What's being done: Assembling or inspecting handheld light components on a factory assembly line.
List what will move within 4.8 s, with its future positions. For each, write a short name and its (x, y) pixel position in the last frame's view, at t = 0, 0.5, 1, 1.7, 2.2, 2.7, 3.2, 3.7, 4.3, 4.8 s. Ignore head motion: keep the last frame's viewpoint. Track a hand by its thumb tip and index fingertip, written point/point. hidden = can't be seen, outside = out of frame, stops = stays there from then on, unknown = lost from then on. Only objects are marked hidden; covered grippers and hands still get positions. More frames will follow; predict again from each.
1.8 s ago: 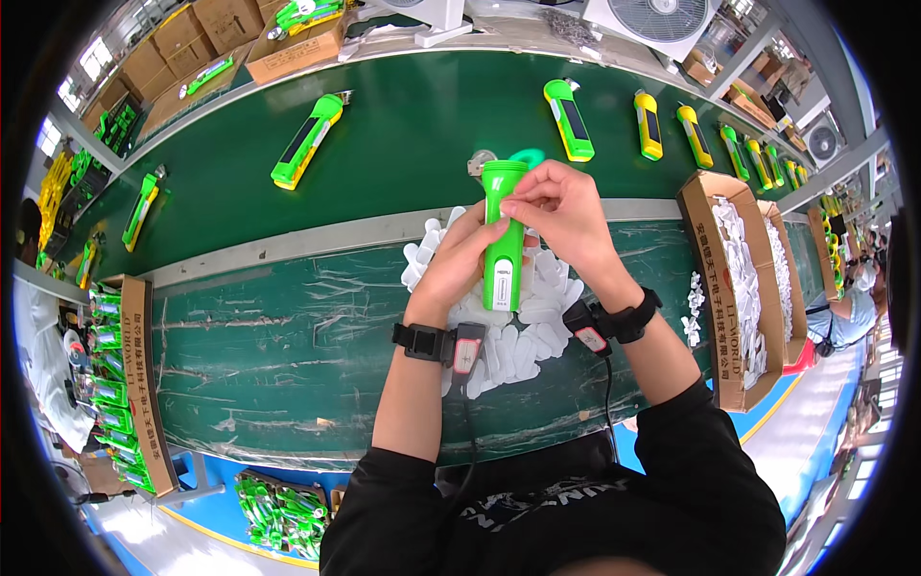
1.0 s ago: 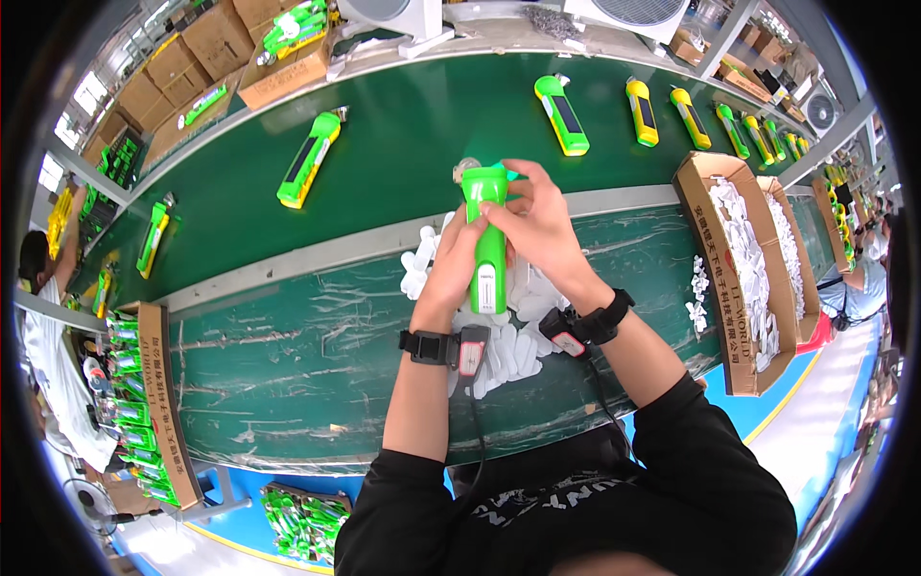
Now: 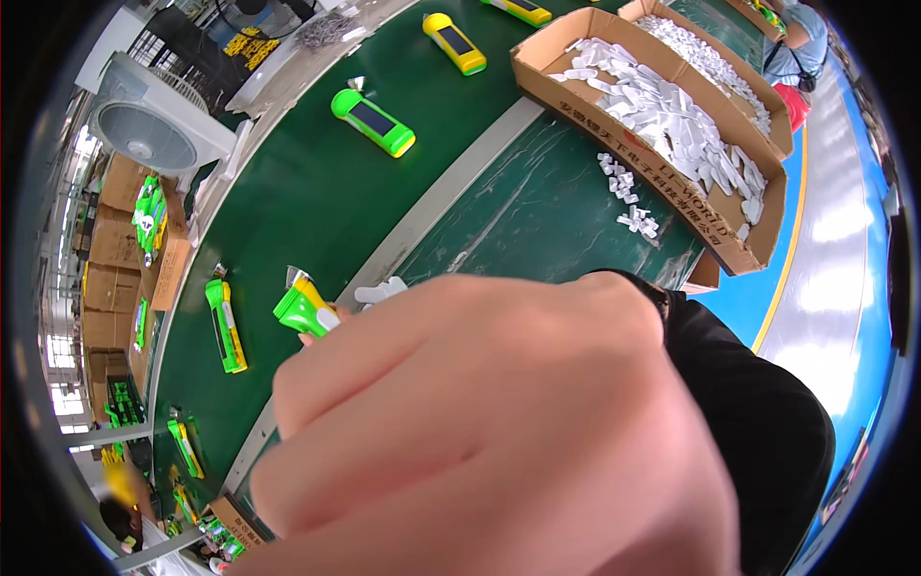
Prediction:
green and yellow flashlight: (312, 312) (348, 319) (347, 332) (351, 320) (355, 314) (341, 315) (347, 319) (348, 314) (353, 324) (332, 334)
left hand: (311, 316)/(363, 309) (306, 309)/(343, 288) (303, 319)/(333, 298) (315, 309)/(355, 290) (319, 309)/(352, 278) (320, 312)/(330, 281) (329, 315)/(337, 284) (328, 309)/(336, 281) (321, 318)/(347, 286) (294, 331)/(328, 302)
right hand: outside/(573, 560) outside (339, 478)/(346, 460) outside outside (574, 572)/(587, 564) outside/(612, 568) (605, 575)/(597, 555) (362, 367)/(228, 326) (387, 148)/(351, 140)

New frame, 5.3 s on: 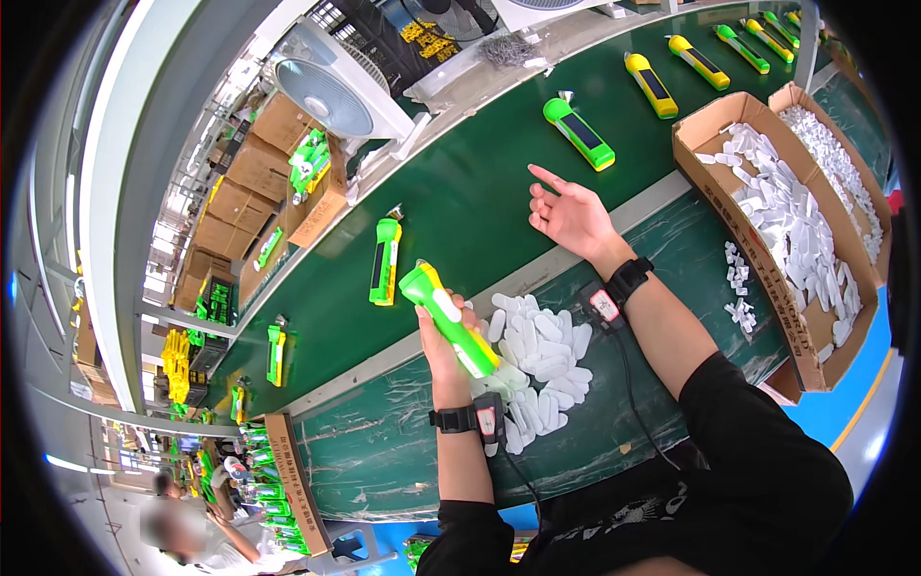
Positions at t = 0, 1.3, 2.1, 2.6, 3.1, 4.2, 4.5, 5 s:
green and yellow flashlight: (449, 320) (459, 216) stops
green and yellow flashlight: (386, 261) (391, 266) (422, 308) (438, 297) (442, 292) (438, 299) stops
left hand: (416, 307)/(447, 292) (402, 272)/(380, 266) (401, 304)/(422, 282) (430, 307)/(434, 282) (434, 300)/(443, 275) (436, 299)/(430, 284) (438, 297)/(430, 283) unknown
right hand: (558, 183)/(532, 169) (561, 179)/(543, 166) (571, 176)/(548, 163) (460, 331)/(450, 279) (480, 311)/(475, 293) (525, 367)/(513, 353) (553, 311)/(535, 304) (606, 265)/(601, 259)

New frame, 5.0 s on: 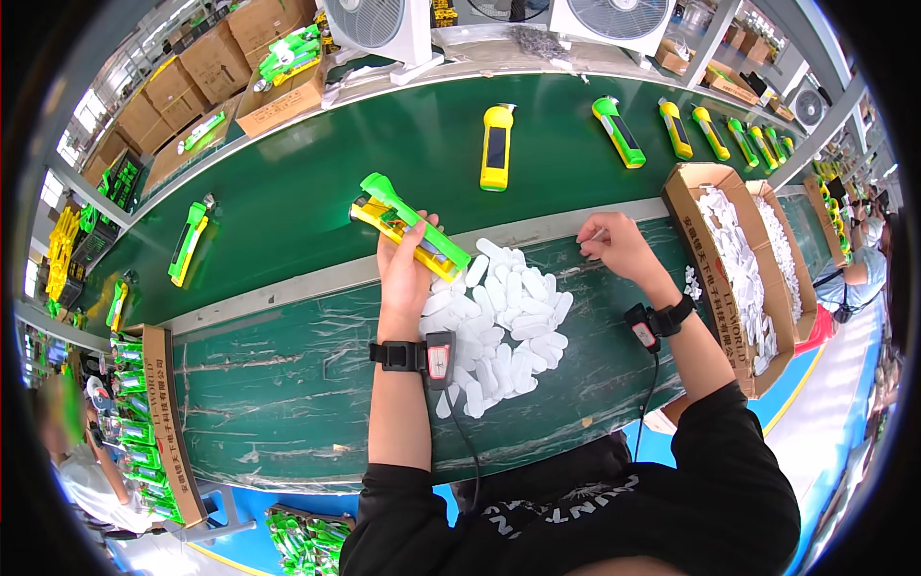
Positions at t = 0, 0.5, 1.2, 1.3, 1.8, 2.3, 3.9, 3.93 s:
white oval plastic cover: (596, 235) (595, 242) (566, 238) (556, 240) (510, 218) (421, 207) (397, 225) (396, 225)
right hand: (586, 249)/(584, 243) (600, 245)/(599, 234) (556, 247)/(571, 226) (547, 244)/(558, 226) (513, 201)/(512, 219) (432, 211)/(433, 205) (454, 278)/(456, 234) (454, 277)/(457, 233)

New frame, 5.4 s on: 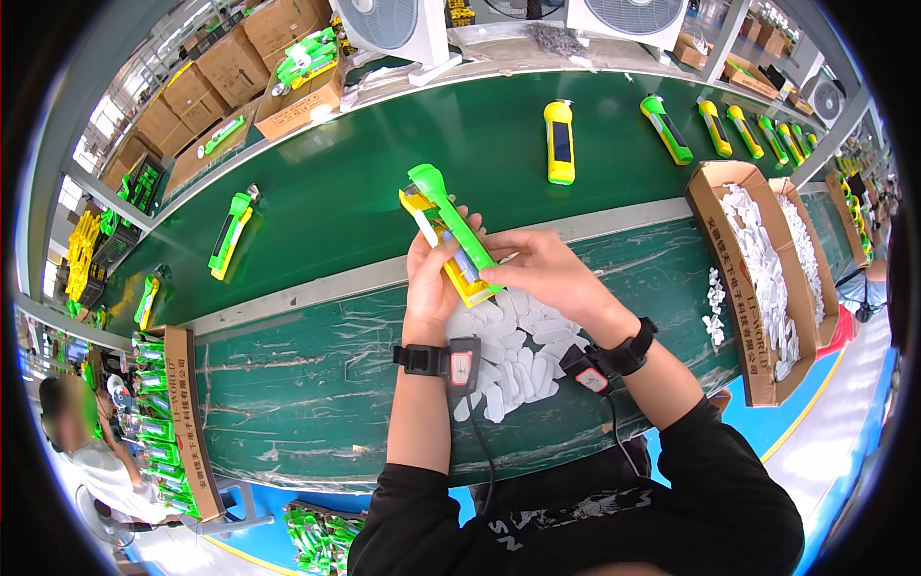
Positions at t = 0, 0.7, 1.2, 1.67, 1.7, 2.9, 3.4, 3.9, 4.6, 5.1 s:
green and yellow flashlight: (452, 235) (453, 237) (454, 240) (451, 242) (451, 241) (421, 260) (421, 271) (411, 250) (418, 251) (457, 244)
white oval plastic cover: (426, 229) (432, 229) (429, 233) (434, 240) (435, 239) hidden hidden hidden (406, 226) hidden
left hand: (456, 243)/(451, 202) (439, 246)/(451, 201) (446, 227)/(453, 209) (418, 225)/(458, 214) (419, 224)/(457, 213) (404, 278)/(422, 231) (402, 282)/(417, 263) (381, 242)/(423, 212) (397, 229)/(417, 200) (442, 234)/(457, 210)
right hand: (489, 275)/(478, 249) (487, 290)/(485, 258) (486, 290)/(491, 258) (489, 293)/(489, 262) (489, 293)/(490, 263) (676, 202)/(654, 187) (669, 205)/(644, 188) (641, 197)/(625, 191) (634, 189)/(617, 185) (633, 193)/(623, 196)

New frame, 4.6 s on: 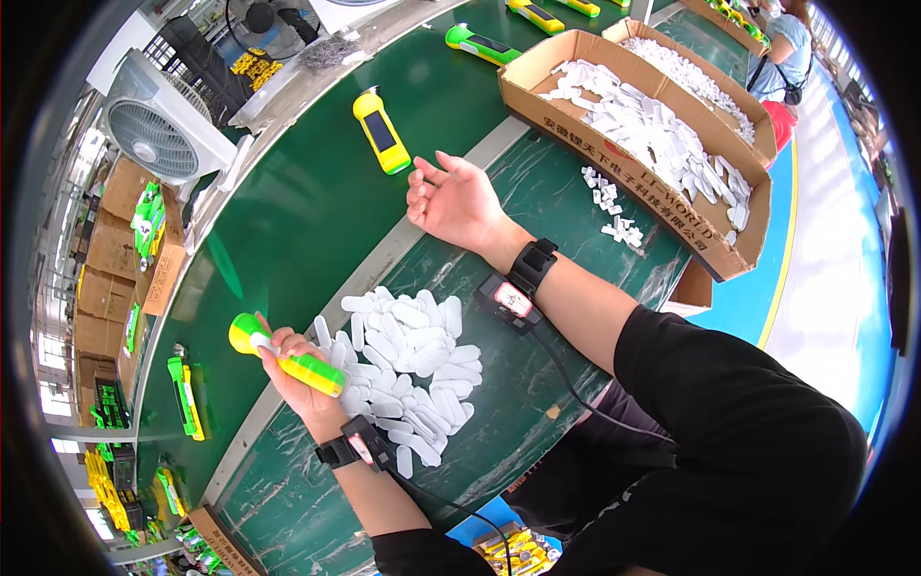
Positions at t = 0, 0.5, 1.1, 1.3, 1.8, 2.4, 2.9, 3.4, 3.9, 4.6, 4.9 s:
green and yellow flashlight: (286, 356) (303, 334) (297, 320) (305, 323) (325, 329) (349, 336) (334, 322) (345, 323) (347, 321) (321, 325) (322, 309)
white oval plastic cover: (263, 343) hidden hidden hidden hidden hidden hidden hidden hidden (317, 303) (318, 285)
small white switch button: hidden hidden hidden (594, 208) (551, 245) (476, 273) (336, 300) (346, 297) (351, 291) hidden hidden
left hand: (256, 352)/(259, 313) (281, 338)/(285, 304) (290, 325)/(279, 291) unknown
right hand: (438, 155)/(421, 163) (442, 159)/(432, 170) (619, 228)/(613, 208) (602, 213)/(602, 204) (553, 247)/(558, 244) (485, 279)/(475, 272) (339, 295)/(332, 293) (352, 293)/(345, 293) (356, 293)/(352, 268) (418, 183)/(380, 203) (415, 184)/(379, 204)

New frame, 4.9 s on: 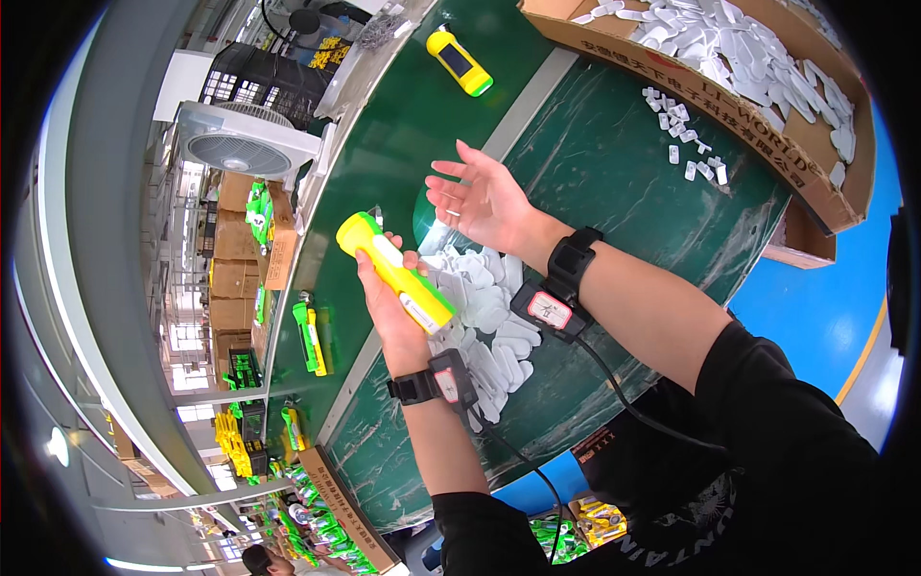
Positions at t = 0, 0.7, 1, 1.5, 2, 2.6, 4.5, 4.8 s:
green and yellow flashlight: (394, 272) (399, 238) (417, 210) (415, 210) (412, 211) (399, 214) (358, 156) (358, 156)
green and yellow flashlight: (309, 337) (309, 337) (309, 337) (309, 337) (309, 337) (309, 337) (309, 337) (330, 322)
white oval plastic cover: (389, 252) (398, 215) (419, 185) (418, 183) (417, 184) (410, 186) hidden hidden
left hand: (354, 253)/(385, 238) (372, 211)/(399, 203) (386, 185)/(422, 183) (382, 180)/(422, 180) (383, 179)/(414, 175) (393, 210)/(404, 183) (349, 236)/(309, 237) (340, 338)/(321, 339)
right hand: (460, 143)/(437, 167) (442, 155)/(418, 185) (433, 150)/(418, 181) (436, 153)/(406, 177) (438, 155)/(409, 181) (442, 152)/(413, 179) (473, 150)/(439, 170) (476, 154)/(442, 173)

